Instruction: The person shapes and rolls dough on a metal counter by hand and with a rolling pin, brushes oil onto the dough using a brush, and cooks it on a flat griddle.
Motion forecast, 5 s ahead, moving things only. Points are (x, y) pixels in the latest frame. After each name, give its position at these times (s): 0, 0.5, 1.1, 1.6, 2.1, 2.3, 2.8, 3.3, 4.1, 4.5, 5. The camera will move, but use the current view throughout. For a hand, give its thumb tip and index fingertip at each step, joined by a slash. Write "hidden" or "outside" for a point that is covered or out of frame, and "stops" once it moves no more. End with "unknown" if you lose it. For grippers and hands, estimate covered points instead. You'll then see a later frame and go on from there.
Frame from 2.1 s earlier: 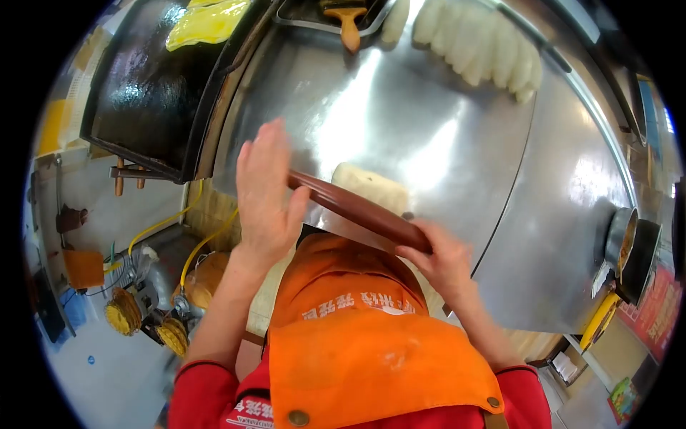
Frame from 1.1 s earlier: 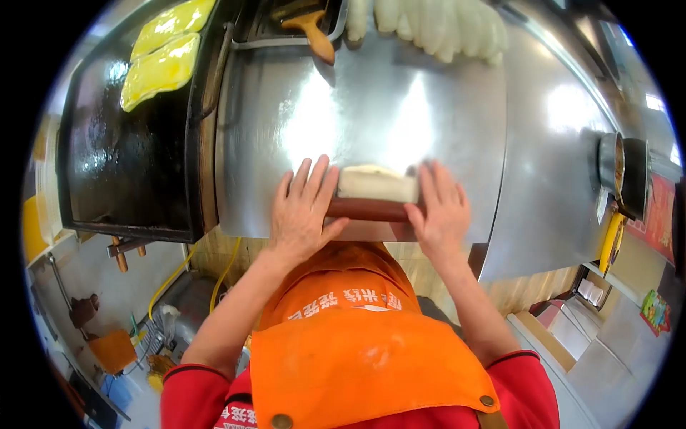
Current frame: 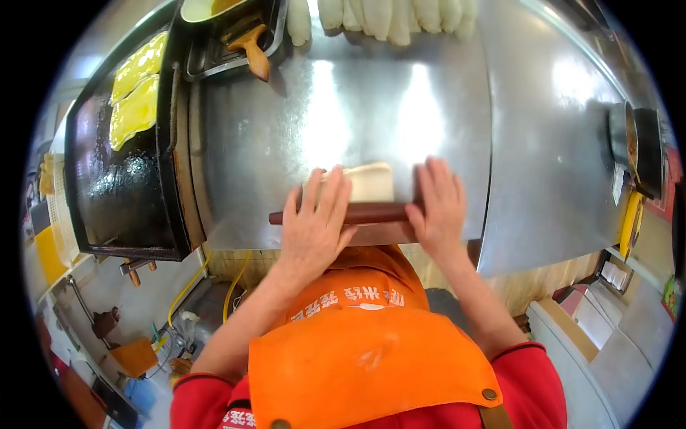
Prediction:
dark wooden rolling pin: (362, 213) (330, 192) (308, 217) (311, 170) (304, 161) (309, 207) (342, 170) (356, 159) (333, 223) (319, 189) (326, 195)
flattened dough sheet: (359, 191) (341, 203) (324, 193) (333, 197) (332, 192) (324, 188) (342, 194) (345, 193) (343, 187) (333, 200) (336, 187)
left hand: (344, 223)/(344, 180) (288, 179)/(263, 138) (290, 220)/(277, 180) (275, 152)/(256, 113) (272, 150)/(251, 112) (282, 225)/(278, 186) (308, 146)/(288, 103) (323, 125)/(305, 83) (308, 224)/(291, 184) (283, 173)/(268, 132) (297, 185)/(285, 148)
right hand: (406, 202)/(424, 165) (372, 172)/(387, 129) (342, 200)/(352, 156) (350, 135)/(372, 91) (334, 131)/(352, 88) (344, 212)/(349, 170) (384, 137)/(409, 101) (397, 110)/(422, 80) (370, 222)/(385, 177) (346, 163)/(363, 115) (367, 168)/(382, 129)

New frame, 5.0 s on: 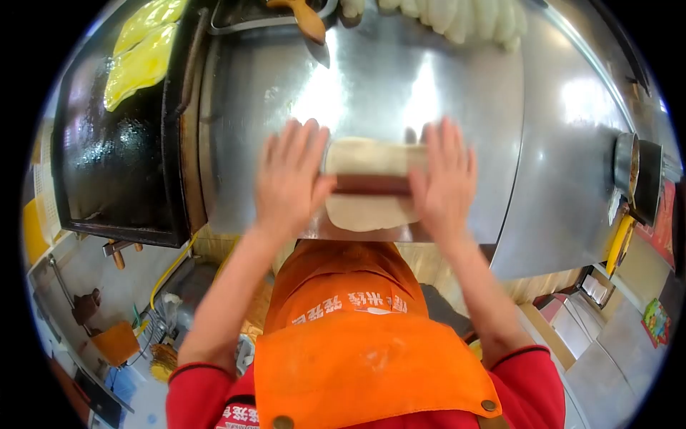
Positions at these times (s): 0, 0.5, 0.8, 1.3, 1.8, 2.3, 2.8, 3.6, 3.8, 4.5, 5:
dark wooden rolling pin: (364, 184) (370, 191) (386, 195) (390, 216) (386, 231) (519, 158) (536, 79) stops
flattened dough sheet: (373, 177) (373, 177) (388, 180) (382, 181) (381, 181) (377, 184) (375, 185) (481, 197) (446, 161) (447, 140) (445, 133)
left hand: (329, 170)/(321, 126) (329, 182)/(323, 131) (350, 199)/(352, 151) (365, 226)/(382, 183) (338, 231)/(336, 189) (319, 192)/(311, 172) (333, 186)/(319, 189) (495, 258)/(516, 232) (434, 240)/(461, 221) (424, 247)/(443, 210) (428, 238)/(448, 204)
right hand: (409, 161)/(431, 124) (400, 190)/(423, 148) (416, 197)/(442, 152) (429, 227)/(451, 189) (415, 247)/(423, 215) (516, 206)/(524, 191) (470, 166)/(492, 131) (483, 142)/(442, 156) (472, 106)/(454, 122) (458, 67)/(460, 66) (448, 64)/(453, 59)

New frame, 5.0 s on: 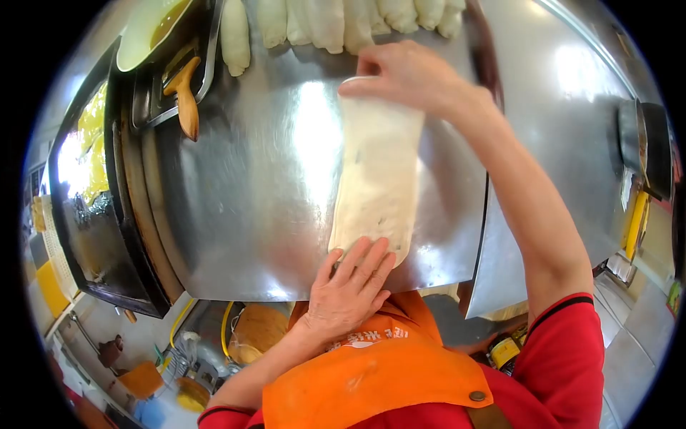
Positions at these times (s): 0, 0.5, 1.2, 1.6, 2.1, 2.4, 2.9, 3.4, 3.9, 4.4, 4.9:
flattened dough sheet: (377, 174) (378, 177) (377, 179) (376, 186) (375, 174) (373, 214) (270, 367) (133, 365) (94, 324) (75, 283) (72, 236)
wooden-handled oil brush: (182, 84) (182, 84) (182, 84) (182, 84) (182, 84) (182, 84) (182, 84) (182, 84) (124, 110) (154, 26) (110, 106)
left hand: (379, 292)/(391, 256) (356, 98)/(350, 82) (339, 98)/(339, 61) (344, 244)/(328, 175) (311, 275)/(309, 222) (323, 290)/(337, 260) (285, 385)/(296, 346) (111, 360)/(108, 345) (79, 322)/(75, 302) (64, 288)/(65, 261) (64, 219)/(61, 196)
right hand: (353, 92)/(368, 77) (416, 95)/(410, 81) (440, 109)/(436, 71) (429, 210)/(436, 162) (382, 97)/(385, 84) (382, 172)/(393, 154) (259, 425)/(255, 415) (228, 154)/(182, 120) (148, 156)/(111, 157) (142, 38)/(134, 28) (109, 65)/(111, 77)

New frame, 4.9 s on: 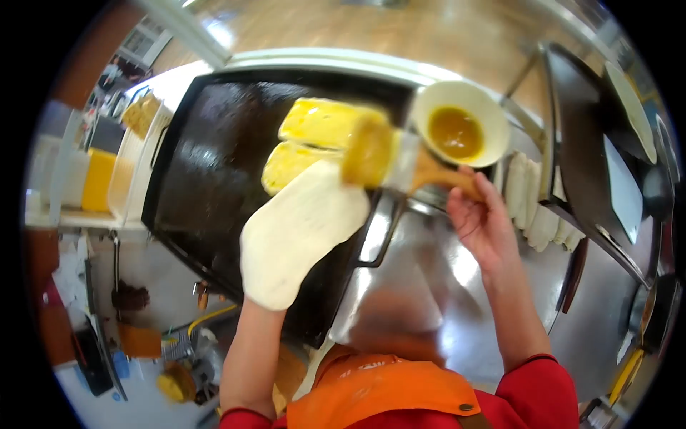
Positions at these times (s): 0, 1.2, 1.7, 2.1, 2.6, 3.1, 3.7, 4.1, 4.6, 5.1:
flattened dough sheet: (298, 231) (228, 262) (244, 244) (277, 241) (294, 236) (283, 235) stops
wooden-handled oil brush: (413, 166) (280, 223) (276, 261) (404, 196) (377, 232) (326, 241) (263, 204) (268, 237) (266, 269) (224, 283)
left hand: (326, 218)/(320, 186) (206, 229)/(228, 219) (228, 213)/(260, 205) (285, 221)/(265, 200) (284, 228)/(260, 214) (240, 268)/(234, 244) (213, 352)/(207, 339) (207, 350)/(203, 338) (207, 342)/(205, 330) (214, 339)/(213, 327)
right hand: (483, 174)/(460, 169) (292, 234)/(286, 220) (323, 233)/(313, 229) (464, 206)/(452, 197) (431, 238)/(422, 233) (371, 236)/(366, 232) (287, 212)/(293, 203) (286, 250)/(291, 238) (289, 313)/(300, 293) (249, 331)/(231, 321)

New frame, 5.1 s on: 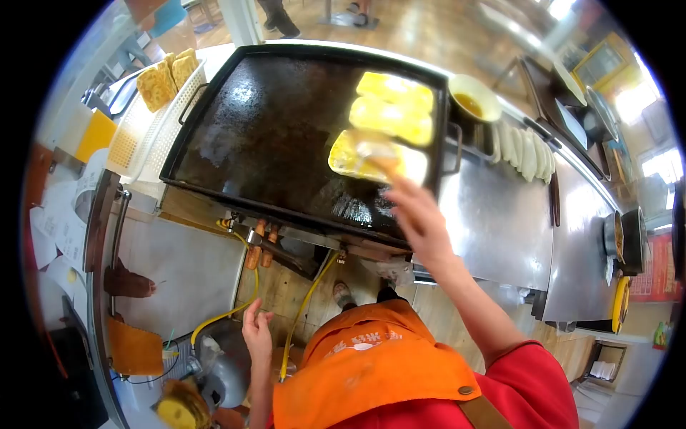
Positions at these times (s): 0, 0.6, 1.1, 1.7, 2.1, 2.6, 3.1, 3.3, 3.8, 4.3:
wooden-handled oil brush: (382, 159) (397, 165) (425, 165) (413, 188) (416, 199) (423, 165) (488, 147) (477, 146) stops
left hand: (260, 314)/(257, 300) (264, 317)/(264, 305) (271, 321)/(269, 307) (274, 321)/(274, 307) (280, 318)/(281, 305) (286, 309)/(285, 295) (271, 235)/(275, 220) (270, 203)/(274, 189) (264, 201)/(269, 188) (307, 206)/(312, 198)
right hand: (400, 210)/(391, 193) (402, 199)/(395, 186) (429, 198)/(425, 183) (419, 227)/(415, 213) (419, 242)/(415, 229) (427, 201)/(424, 189) (494, 163)/(495, 153) (483, 156)/(481, 147) (484, 173)/(474, 162) (346, 351)/(306, 333)

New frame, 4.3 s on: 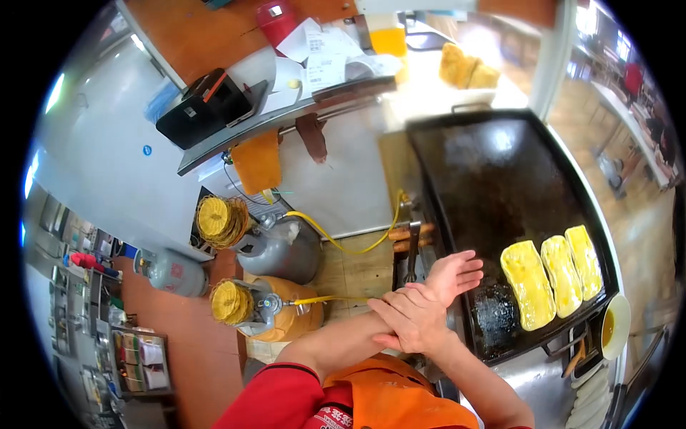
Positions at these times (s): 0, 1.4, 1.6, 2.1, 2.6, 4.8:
small pale yellow lump: (294, 84) (294, 84) (289, 84) (273, 85) (371, 258) hidden
left hand: (466, 253)/(472, 253) (297, 247)/(308, 245) (295, 253)/(304, 251) (300, 255)/(310, 253) (332, 213)/(345, 208) outside
right hand: (370, 338)/(373, 299) (282, 97)/(278, 92) (284, 84)/(280, 78) (274, 85)/(266, 74) (360, 256)/(366, 248) outside

